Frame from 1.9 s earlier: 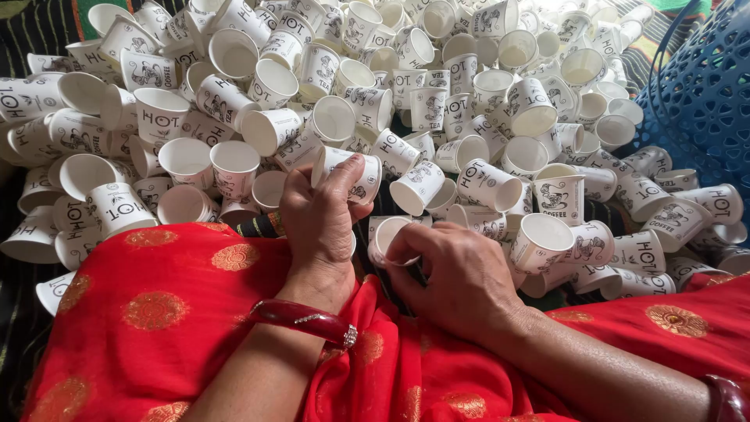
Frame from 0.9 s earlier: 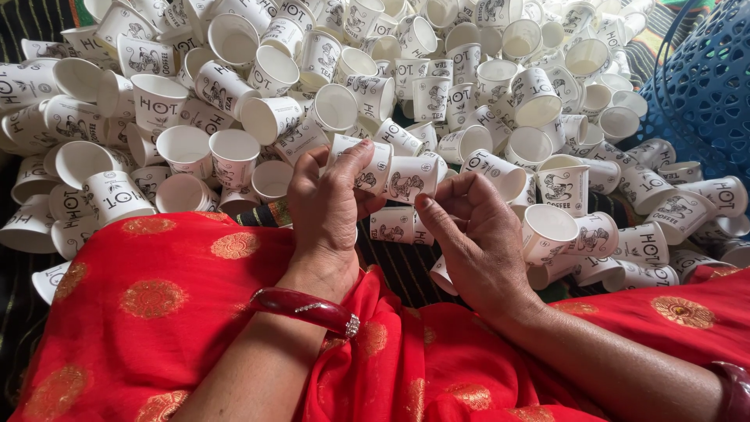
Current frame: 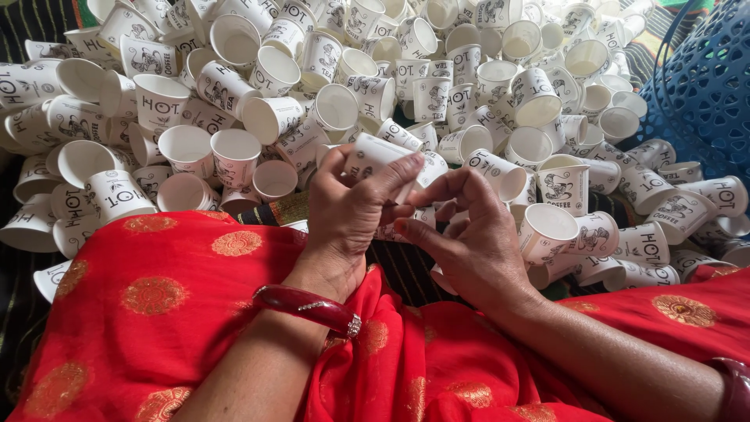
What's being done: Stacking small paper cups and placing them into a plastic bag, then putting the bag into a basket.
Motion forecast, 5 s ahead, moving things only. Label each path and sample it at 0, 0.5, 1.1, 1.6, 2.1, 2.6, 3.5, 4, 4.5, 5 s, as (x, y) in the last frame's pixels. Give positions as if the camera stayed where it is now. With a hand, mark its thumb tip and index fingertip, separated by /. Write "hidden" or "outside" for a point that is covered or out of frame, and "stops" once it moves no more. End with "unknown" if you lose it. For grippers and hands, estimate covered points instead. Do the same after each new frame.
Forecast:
stack of nested paper cups: (381, 164) (356, 158) (356, 159) (351, 159) (367, 165) (371, 165) (371, 167) (361, 164) (360, 162) (355, 161)
white printed paper cup: (398, 227) (398, 227) (403, 225) (436, 198) (446, 154) (434, 172) hidden hidden hidden hidden
white printed paper cup: hidden hidden hidden (407, 208) (407, 208) (407, 208) (407, 208) (407, 208) (401, 217) (428, 181)
left hand: (414, 160)/(390, 150) (386, 140)/(355, 143) (389, 144)/(355, 143) (382, 143)/(351, 145) (398, 154)/(371, 152) (405, 152)/(383, 154) (395, 152)/(361, 150) (385, 141)/(353, 146) (385, 142)/(352, 149) (380, 140)/(337, 147)
right hand: (402, 229)/(428, 199) (408, 261)/(417, 206) (420, 245)/(422, 188) (442, 218)/(454, 171) (448, 188)/(478, 138) (436, 203)/(466, 154) (403, 218)/(448, 150) (405, 271)/(386, 248) (404, 228)/(395, 216) (444, 178)/(457, 167)

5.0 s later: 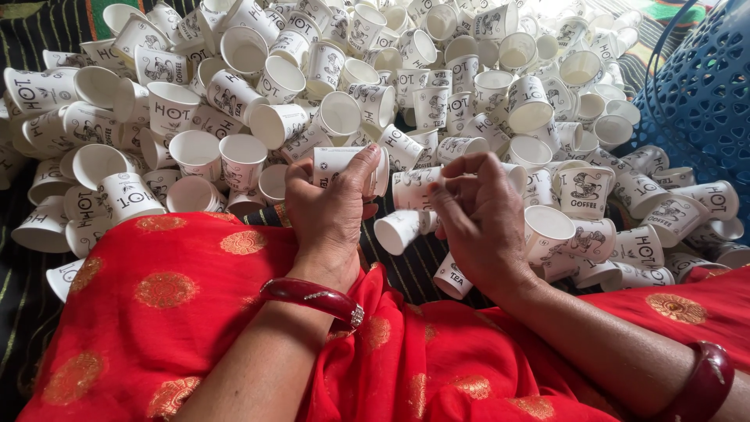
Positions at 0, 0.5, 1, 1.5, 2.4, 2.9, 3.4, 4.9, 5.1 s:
stack of nested paper cups: (350, 170) (363, 174) (364, 175) (369, 176) (367, 173) (366, 174) (369, 174) (405, 199) (400, 200)
white paper cup with tea print: (454, 277) (454, 277) (454, 277) (454, 277) (454, 277) (441, 249) (449, 196) hidden hidden
left hand: (374, 150)/(333, 156) (387, 160)/(342, 160) (390, 161)/(342, 165) (391, 162)/(362, 167) (394, 159)/(358, 159) (396, 159)/(356, 160) (397, 159)/(361, 160) (292, 129)/(273, 138) (231, 172)/(169, 116)
right hand: (437, 185)/(450, 175) (435, 185)/(451, 176) (425, 197)/(441, 189) (416, 205)/(432, 195) (454, 301)/(413, 262) (438, 279)/(416, 236) (433, 196)/(458, 162) (398, 218)/(415, 188) (395, 221)/(412, 188)

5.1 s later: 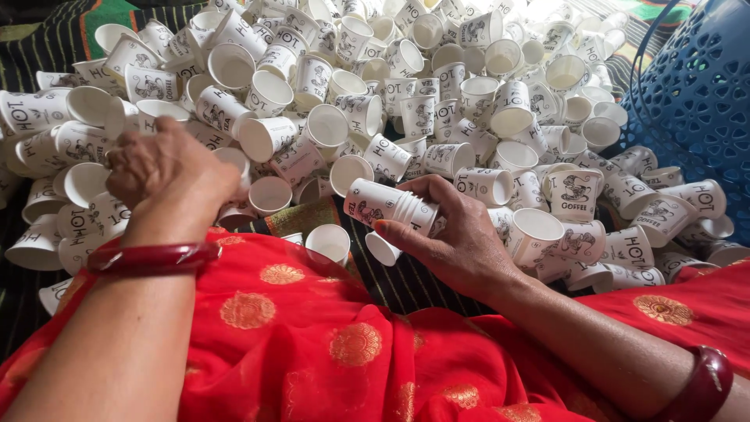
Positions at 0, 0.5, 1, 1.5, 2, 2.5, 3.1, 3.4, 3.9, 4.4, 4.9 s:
stack of nested paper cups: (389, 209) (385, 214) (397, 195) (432, 166) (418, 185) (425, 202) (429, 208) (438, 204) (449, 211) (461, 214) (453, 212)
white printed paper cup: (232, 171) (246, 183) (262, 186) (381, 185) (363, 191) hidden hidden hidden hidden hidden hidden
white printed paper cup: hidden hidden hidden hidden hidden hidden hidden hidden (455, 264) (469, 254) (501, 193)
left hand: (224, 185)/(163, 132) (243, 185)/(209, 161) (263, 211)/(228, 169) (398, 201)/(364, 142) (344, 203)/(346, 162) (392, 213)/(399, 171) (411, 241)/(420, 181) (431, 235)/(424, 180) (449, 250)/(445, 178) (467, 254)/(474, 162) (426, 229)/(465, 166)
right hand: (383, 230)/(401, 197) (380, 236)/(398, 202) (388, 218)/(406, 181) (418, 189)/(444, 154) (408, 207)/(425, 162) (423, 214)/(433, 179) (471, 225)/(469, 211) (427, 263)/(448, 248) (453, 246)/(453, 210) (459, 248)/(485, 183) (521, 178)/(519, 134)

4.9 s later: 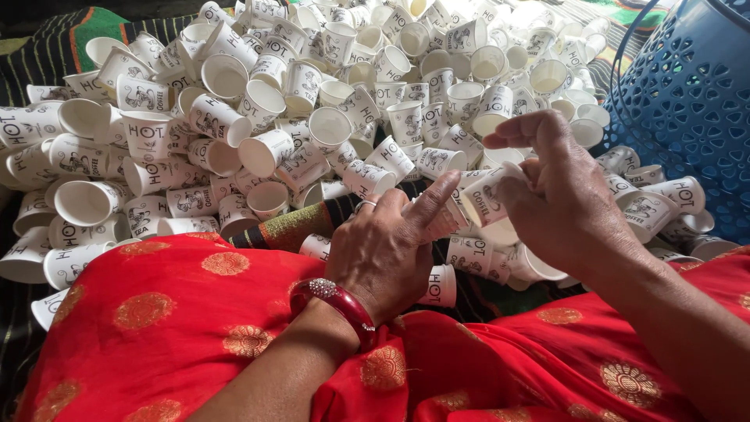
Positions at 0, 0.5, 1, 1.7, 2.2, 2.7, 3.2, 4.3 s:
stack of nested paper cups: (445, 215) (453, 223) (438, 217) (450, 231) (448, 226) (445, 227) (441, 224) (431, 216)
white printed paper cup: (492, 195) (475, 214) hidden hidden hidden hidden hidden hidden
white printed paper cup: hidden hidden hidden hidden hidden hidden (480, 188) (499, 159)
left hand: (419, 232)/(456, 169) (452, 258)/(464, 177) (442, 248)/(441, 181) (467, 259)/(453, 188) (463, 258)/(449, 184) (464, 253)/(446, 181) (455, 251)/(440, 180) (448, 239)/(430, 173)
right hand: (511, 179)/(508, 136) (478, 195)/(476, 162) (492, 188)/(489, 177) (437, 279)/(431, 255) (433, 274)/(431, 259) (438, 261)/(441, 240) (452, 250)/(447, 217) (518, 135)/(524, 138)

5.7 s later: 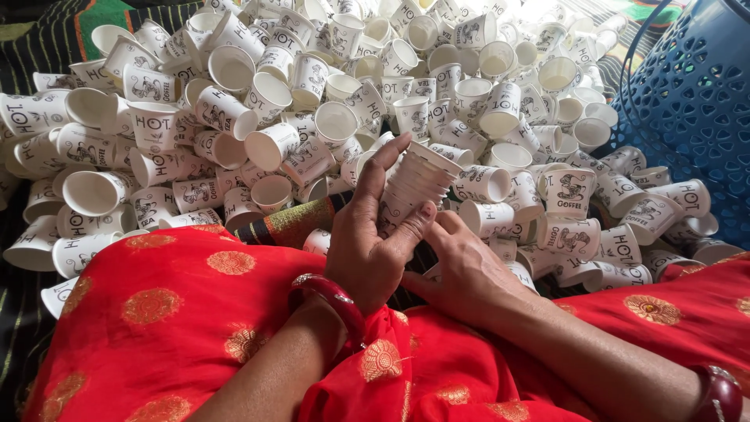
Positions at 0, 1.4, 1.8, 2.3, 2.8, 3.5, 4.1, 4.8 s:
stack of nested paper cups: (415, 188) (421, 195) (427, 199) stops
white printed paper cup: hidden (484, 160) (485, 159) (479, 154) (447, 177) hidden hidden hidden
white printed paper cup: hidden (486, 229) (486, 229) (486, 229) (486, 229) (478, 237) (502, 156) (448, 186)
left hand: (424, 208)/(404, 138) (434, 213)/(415, 147) (439, 219)/(423, 150) (441, 221)/(429, 156) (439, 219)/(427, 156) (438, 211)/(425, 154) (442, 219)/(426, 159) (442, 223)/(427, 161)
right hand: (405, 277)/(414, 218) (513, 126)/(529, 107) (509, 126)/(526, 108) (504, 131)/(516, 115) (456, 167)/(457, 162) (468, 265)/(465, 232) (522, 135)/(519, 106) (466, 175)/(457, 144)

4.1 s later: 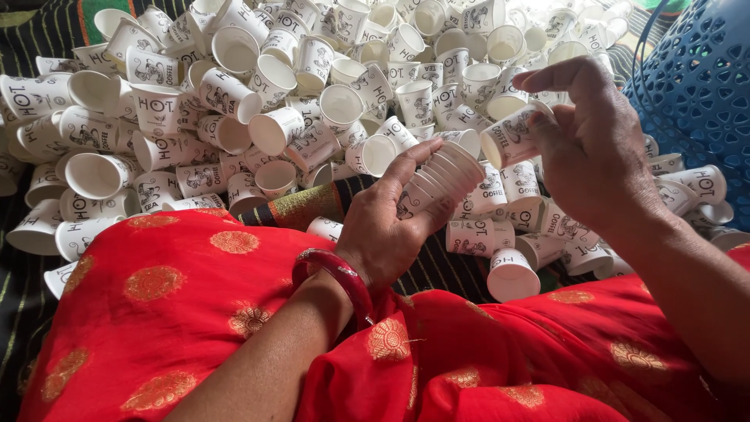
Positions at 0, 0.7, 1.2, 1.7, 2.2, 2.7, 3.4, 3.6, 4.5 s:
stack of nested paper cups: (439, 183) (438, 184) (435, 177) (440, 177) (440, 179) (441, 176) (444, 180) (445, 182) (452, 194)
white printed paper cup: (516, 136) (460, 163) hidden hidden hidden hidden hidden hidden hidden
white printed paper cup: (512, 275) (512, 275) (512, 275) (512, 275) (512, 275) (506, 283) (536, 130) (522, 148) (502, 162)
left hand: (451, 202)/(435, 141) (451, 206)/(436, 144) (440, 195)/(429, 138) (445, 197)/(434, 140) (446, 198)/(435, 140) (448, 200)/(438, 141) (451, 203)/(442, 144) (452, 204)/(444, 147) (459, 219)/(448, 154)
right hand: (535, 117)/(533, 87) (477, 156)/(468, 124) (457, 263)/(478, 227) (469, 276)/(467, 244) (459, 293)/(465, 257) (500, 283)/(481, 268) (558, 120)/(536, 102) (532, 151)/(510, 121) (495, 170)/(477, 152)

